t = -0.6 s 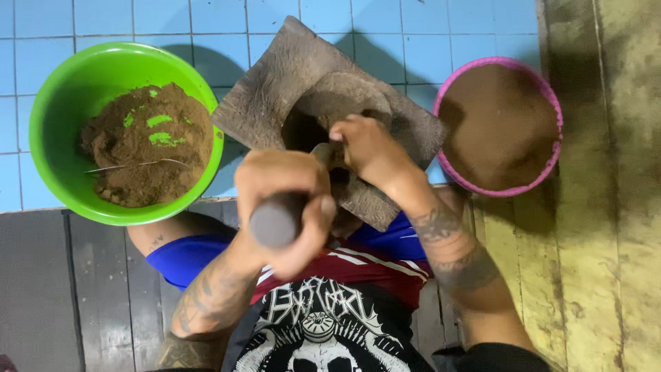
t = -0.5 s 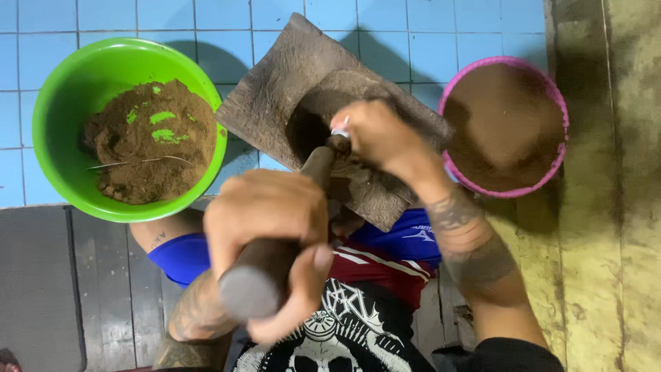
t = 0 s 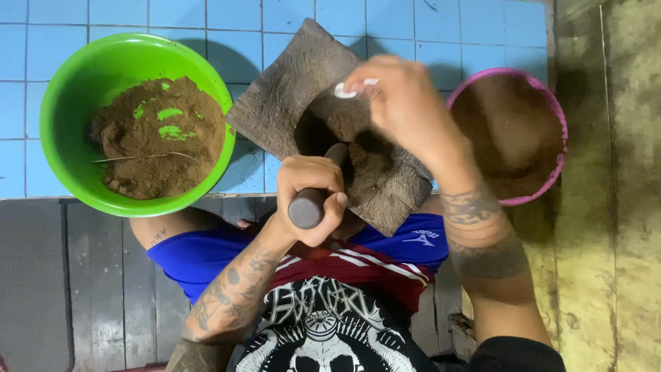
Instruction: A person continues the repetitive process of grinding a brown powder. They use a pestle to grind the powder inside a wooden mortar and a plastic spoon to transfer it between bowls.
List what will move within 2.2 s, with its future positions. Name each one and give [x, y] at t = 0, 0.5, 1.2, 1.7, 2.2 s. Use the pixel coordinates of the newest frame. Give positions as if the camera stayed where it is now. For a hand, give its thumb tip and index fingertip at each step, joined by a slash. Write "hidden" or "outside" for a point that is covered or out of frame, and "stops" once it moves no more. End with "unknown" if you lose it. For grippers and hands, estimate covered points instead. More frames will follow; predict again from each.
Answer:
dark wooden pestle: [319, 182] [332, 181] [317, 198] [331, 193] [341, 186]
small white plastic spoon: [353, 88] [400, 109] [356, 99] [348, 131] [407, 107]
left hand: [345, 194]/[328, 207] [359, 195]/[336, 209] [345, 224]/[322, 247] [365, 210]/[344, 230] [365, 209]/[344, 221]
right hand: [371, 88]/[346, 91] [423, 109]/[396, 107] [358, 88]/[346, 99] [346, 126]/[333, 137] [419, 104]/[406, 103]

